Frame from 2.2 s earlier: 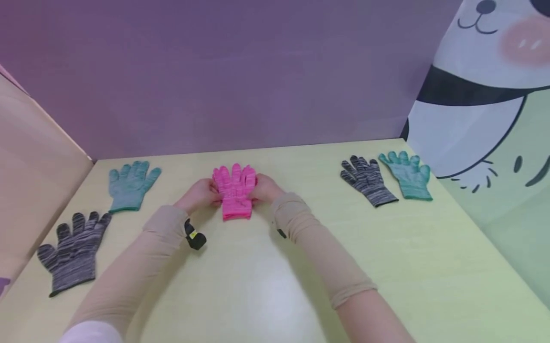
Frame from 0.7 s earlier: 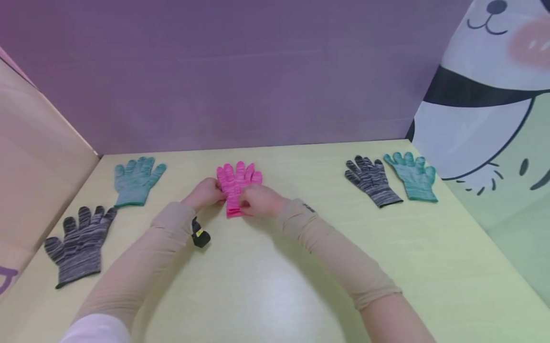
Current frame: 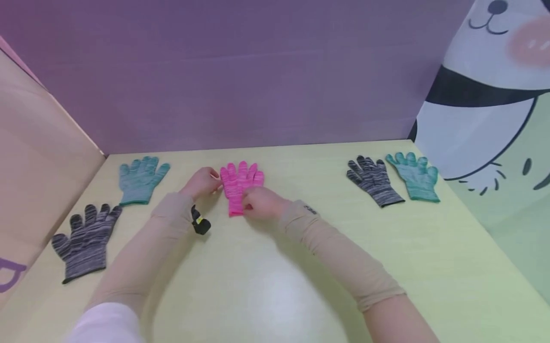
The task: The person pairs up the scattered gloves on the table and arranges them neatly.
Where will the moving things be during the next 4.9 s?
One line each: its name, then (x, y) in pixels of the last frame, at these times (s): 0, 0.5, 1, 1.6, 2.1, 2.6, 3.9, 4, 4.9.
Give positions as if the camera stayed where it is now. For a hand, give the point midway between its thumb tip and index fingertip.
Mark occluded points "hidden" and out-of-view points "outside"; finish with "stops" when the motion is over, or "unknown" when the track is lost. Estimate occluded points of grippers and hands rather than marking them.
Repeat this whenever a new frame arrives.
left hand: (221, 180) (223, 171) (224, 172) (223, 172) (223, 170) (224, 171) (232, 163) (234, 166) (235, 168)

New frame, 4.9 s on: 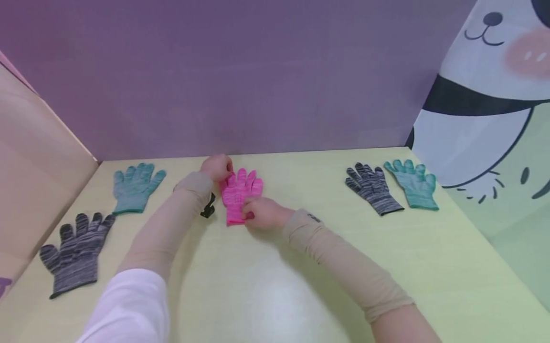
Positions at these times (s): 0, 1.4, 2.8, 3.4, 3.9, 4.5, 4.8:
left hand: (233, 174) (244, 168) (242, 169) (239, 170) (233, 197) (233, 211) (234, 211)

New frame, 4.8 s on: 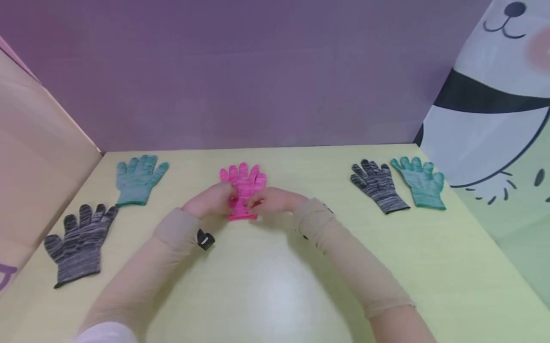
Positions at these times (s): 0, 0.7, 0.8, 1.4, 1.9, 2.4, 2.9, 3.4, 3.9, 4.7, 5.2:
right hand: (249, 211) (259, 181) (259, 179) (253, 178) (255, 180) (258, 177) (257, 178) (267, 171) (265, 181) (268, 180) (267, 176)

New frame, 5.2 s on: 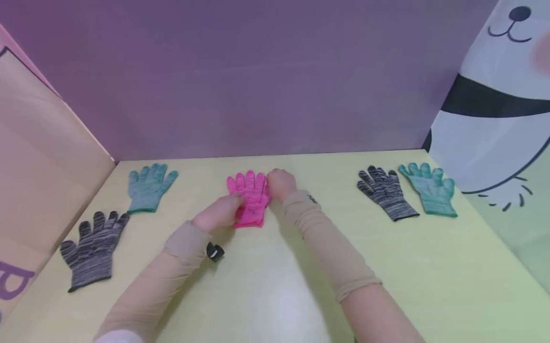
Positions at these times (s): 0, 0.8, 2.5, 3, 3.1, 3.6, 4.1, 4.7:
right hand: (273, 182) (268, 193) (295, 220) (355, 229) (358, 231) (363, 236) stops

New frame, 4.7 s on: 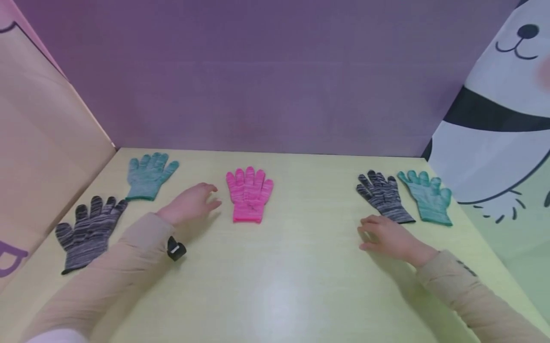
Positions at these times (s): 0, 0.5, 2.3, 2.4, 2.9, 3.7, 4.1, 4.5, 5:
teal knit glove: (149, 177) (149, 177) hidden hidden (152, 175) (162, 163) (171, 160) (195, 159) (231, 163)
left hand: (220, 196) (169, 175) unknown

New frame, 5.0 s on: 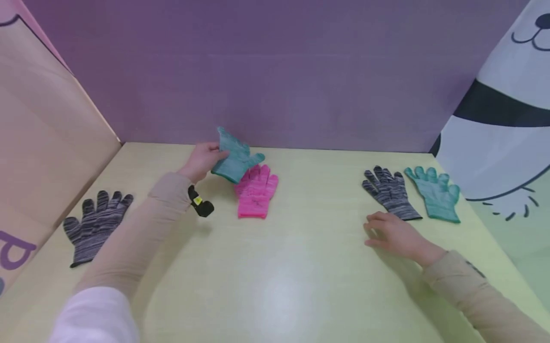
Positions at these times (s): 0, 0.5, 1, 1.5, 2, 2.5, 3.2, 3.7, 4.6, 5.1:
teal knit glove: (235, 159) (270, 175) (293, 198) (298, 216) (300, 226) (303, 222) stops
left hand: (230, 150) (266, 165) (287, 187) (292, 203) (287, 217) (290, 221) (299, 224) (304, 233) (299, 229) (292, 235)

